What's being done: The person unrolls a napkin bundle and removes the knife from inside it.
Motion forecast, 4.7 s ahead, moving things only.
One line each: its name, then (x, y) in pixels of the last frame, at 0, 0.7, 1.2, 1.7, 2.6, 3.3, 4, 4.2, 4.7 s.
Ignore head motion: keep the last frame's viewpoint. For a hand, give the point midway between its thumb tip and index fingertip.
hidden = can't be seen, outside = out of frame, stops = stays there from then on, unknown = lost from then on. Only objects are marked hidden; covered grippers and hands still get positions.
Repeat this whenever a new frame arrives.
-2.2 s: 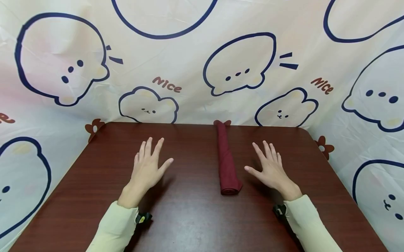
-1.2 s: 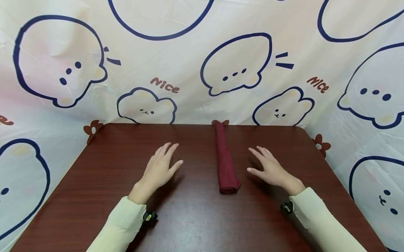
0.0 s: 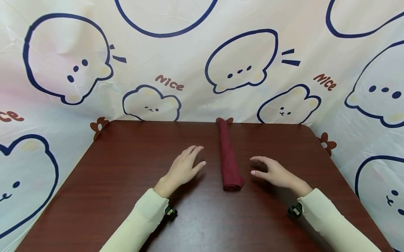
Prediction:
left hand: (200, 155) (214, 157) (220, 158) (220, 158) (231, 164) (232, 168) (227, 169) (224, 169) (216, 169)
right hand: (247, 165) (241, 175) (237, 179) stops

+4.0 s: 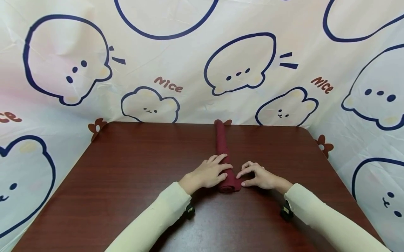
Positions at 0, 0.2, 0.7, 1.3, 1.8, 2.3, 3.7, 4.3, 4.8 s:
dark red cloth napkin: (223, 159) (223, 159) (219, 160) (217, 161) (217, 161) (218, 161) (216, 163) stops
left hand: (226, 170) (223, 171) (214, 170) unknown

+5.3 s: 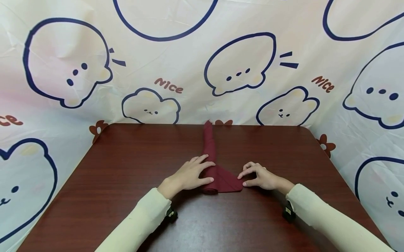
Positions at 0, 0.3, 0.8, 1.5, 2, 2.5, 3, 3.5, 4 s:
left hand: (210, 172) (206, 172) (203, 172) (199, 173) (200, 172) (207, 170) (208, 173) (203, 172) (199, 172)

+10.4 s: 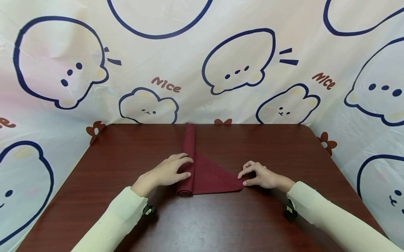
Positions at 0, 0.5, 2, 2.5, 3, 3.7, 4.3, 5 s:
dark red cloth napkin: (199, 169) (199, 169) (191, 168) (190, 168) (191, 168) (191, 168) (187, 168) (183, 168)
left hand: (188, 168) (197, 172) (169, 171) (166, 170) (171, 167) (181, 172) (173, 171) (158, 169)

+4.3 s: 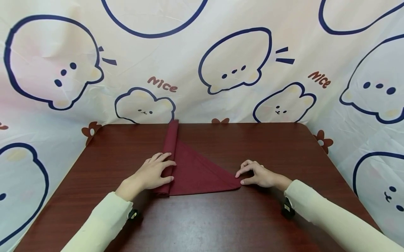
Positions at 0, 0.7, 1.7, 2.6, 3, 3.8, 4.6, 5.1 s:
dark red cloth napkin: (185, 168) (180, 168) (180, 167) (204, 168) (217, 168) stops
left hand: (170, 171) (155, 169) (155, 169) (179, 171) (191, 170) (194, 170) (200, 166) (202, 173)
right hand: (234, 181) (234, 181) (233, 181) (258, 182) (270, 182) stops

